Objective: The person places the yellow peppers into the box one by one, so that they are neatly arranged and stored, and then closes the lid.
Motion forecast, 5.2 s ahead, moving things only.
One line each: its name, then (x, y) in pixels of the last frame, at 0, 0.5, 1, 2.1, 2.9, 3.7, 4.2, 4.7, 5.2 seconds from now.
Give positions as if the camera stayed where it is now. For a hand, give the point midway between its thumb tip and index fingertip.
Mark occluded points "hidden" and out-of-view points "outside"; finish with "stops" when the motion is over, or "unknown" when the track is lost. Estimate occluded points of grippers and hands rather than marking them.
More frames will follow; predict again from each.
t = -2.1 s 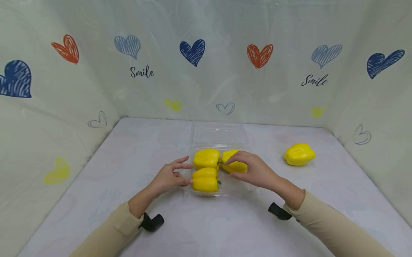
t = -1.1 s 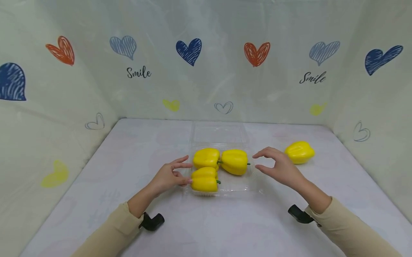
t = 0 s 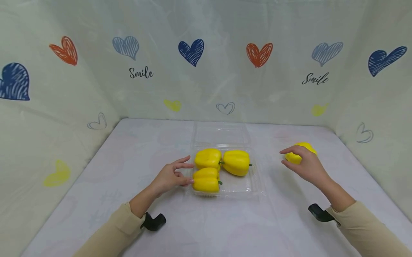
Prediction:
yellow bell pepper: (301, 152) (301, 152) (300, 154) (300, 155) (289, 157) (269, 158) (258, 161) (252, 163) (242, 170)
right hand: (282, 158) (290, 157) (298, 154) (302, 157) (292, 162) (272, 163) (261, 166) (256, 168) (246, 175)

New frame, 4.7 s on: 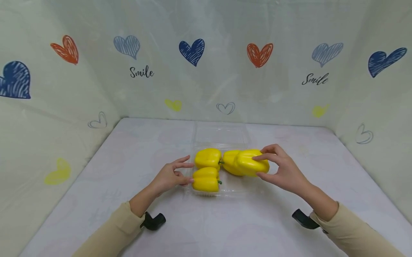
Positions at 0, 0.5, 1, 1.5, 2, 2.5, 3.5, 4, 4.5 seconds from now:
yellow bell pepper: (252, 163) (242, 170) (238, 178) (237, 179) stops
right hand: (256, 168) (246, 175) (240, 183) (240, 186) (237, 187) (240, 179) (247, 163) (250, 156) (253, 151)

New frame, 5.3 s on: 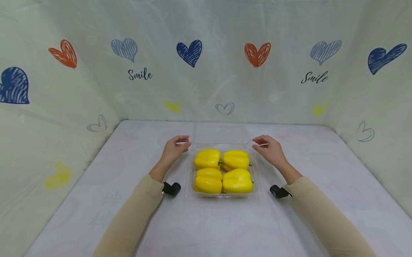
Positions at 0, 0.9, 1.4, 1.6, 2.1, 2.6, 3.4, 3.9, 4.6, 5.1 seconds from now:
yellow bell pepper: (237, 181) (237, 181) (237, 181) (237, 181) (237, 181) (237, 181) (237, 181) (237, 181) (237, 173) (236, 171)
clear plastic box with hinged lid: (223, 171) (223, 171) (223, 170) (222, 170) (223, 171) (222, 171) (223, 170) (223, 170) (223, 163) (222, 161)
left hand: (187, 140) (192, 138) (190, 135) (189, 132) (187, 132) (187, 135) (185, 153) (184, 164) (188, 163) (189, 168)
right hand: (252, 143) (249, 142) (251, 138) (253, 136) (255, 130) (258, 133) (264, 150) (260, 164) (257, 162) (257, 167)

